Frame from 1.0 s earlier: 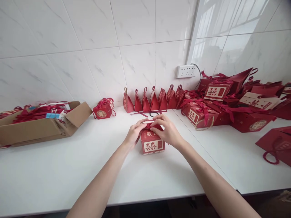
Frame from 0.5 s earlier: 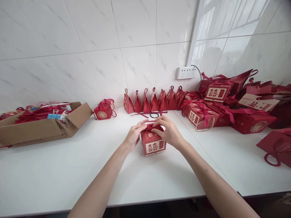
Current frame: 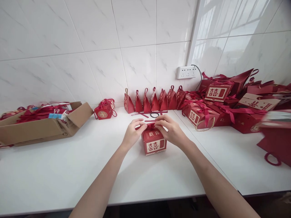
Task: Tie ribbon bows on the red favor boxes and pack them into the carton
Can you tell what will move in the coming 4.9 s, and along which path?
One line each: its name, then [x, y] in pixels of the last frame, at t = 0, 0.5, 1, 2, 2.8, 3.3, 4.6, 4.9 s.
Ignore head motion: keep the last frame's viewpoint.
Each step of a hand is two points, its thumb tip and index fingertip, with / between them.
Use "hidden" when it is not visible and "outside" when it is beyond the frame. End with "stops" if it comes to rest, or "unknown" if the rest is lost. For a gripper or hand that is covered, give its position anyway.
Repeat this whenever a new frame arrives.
red favor box with ribbon bow: [154, 140] [155, 142] [155, 140] [152, 138] [151, 140] [149, 139] [148, 138] [148, 132]
left hand: [146, 125]/[147, 127] [145, 130]/[143, 133] [150, 132]/[143, 138] [146, 127]/[143, 132] [142, 132]/[140, 134] [145, 132]/[143, 126] [146, 128]/[144, 124] [148, 130]/[145, 120]
right hand: [158, 125]/[154, 128] [163, 123]/[160, 127] [159, 122]/[166, 134] [156, 124]/[154, 128] [159, 124]/[164, 130] [176, 131]/[173, 140] [159, 122]/[155, 123] [158, 122]/[153, 119]

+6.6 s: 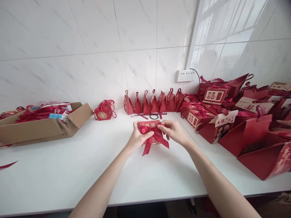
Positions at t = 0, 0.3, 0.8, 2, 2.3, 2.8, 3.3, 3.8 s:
red favor box with ribbon bow: [150, 133] [152, 131] [152, 130] [150, 136] [152, 138] [155, 139] [159, 141] outside
left hand: [153, 130]/[142, 123] [144, 124]/[139, 124] [142, 124]/[143, 130] [144, 124]/[141, 125] [144, 127]/[142, 123] [145, 129]/[145, 125] [149, 129]/[149, 126] [152, 130]/[150, 125]
right hand: [157, 124]/[161, 130] [158, 120]/[162, 129] [159, 119]/[160, 127] [159, 131]/[163, 126] [159, 140]/[162, 140] [159, 162]/[160, 161] [165, 143]/[168, 122] outside/[213, 185]

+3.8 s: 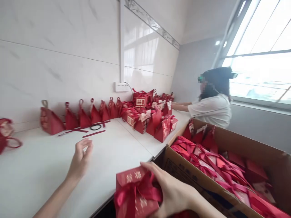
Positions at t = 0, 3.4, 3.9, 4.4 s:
red favor box with ribbon bow: [136, 194] hidden [257, 161] [234, 148]
left hand: [92, 143]/[90, 140] [215, 187]/[210, 177] [215, 184]/[209, 178] [215, 184]/[207, 177]

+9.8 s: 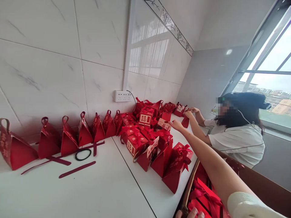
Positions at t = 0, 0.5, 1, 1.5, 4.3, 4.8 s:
red cartoon-couple favor box with cream flap: [163, 127] [163, 127] [175, 124] [258, 160] hidden hidden
right hand: [169, 120]/[169, 119] [168, 119]/[169, 120] [182, 113]/[182, 112] [265, 124]/[271, 122] unknown

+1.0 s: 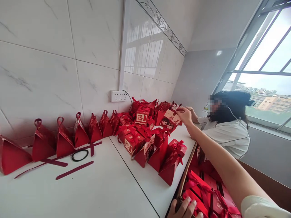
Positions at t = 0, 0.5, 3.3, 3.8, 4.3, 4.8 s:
red cartoon-couple favor box with cream flap: [170, 122] [240, 149] hidden hidden hidden hidden
right hand: [176, 111]/[176, 110] [245, 118]/[250, 116] unknown

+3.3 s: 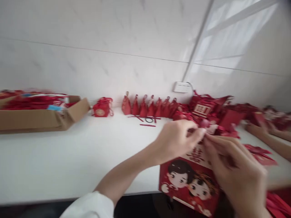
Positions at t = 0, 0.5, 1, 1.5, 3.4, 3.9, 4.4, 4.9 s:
red cartoon-couple favor box with cream flap: [190, 176] [197, 171] [201, 173] [203, 174] outside outside outside outside
left hand: [211, 132]/[203, 140] [210, 130]/[203, 139] [213, 134]/[204, 143] [213, 134]/[205, 145] [161, 181]/[157, 190] [162, 182]/[158, 187] [160, 202]/[150, 203] [157, 198]/[158, 205]

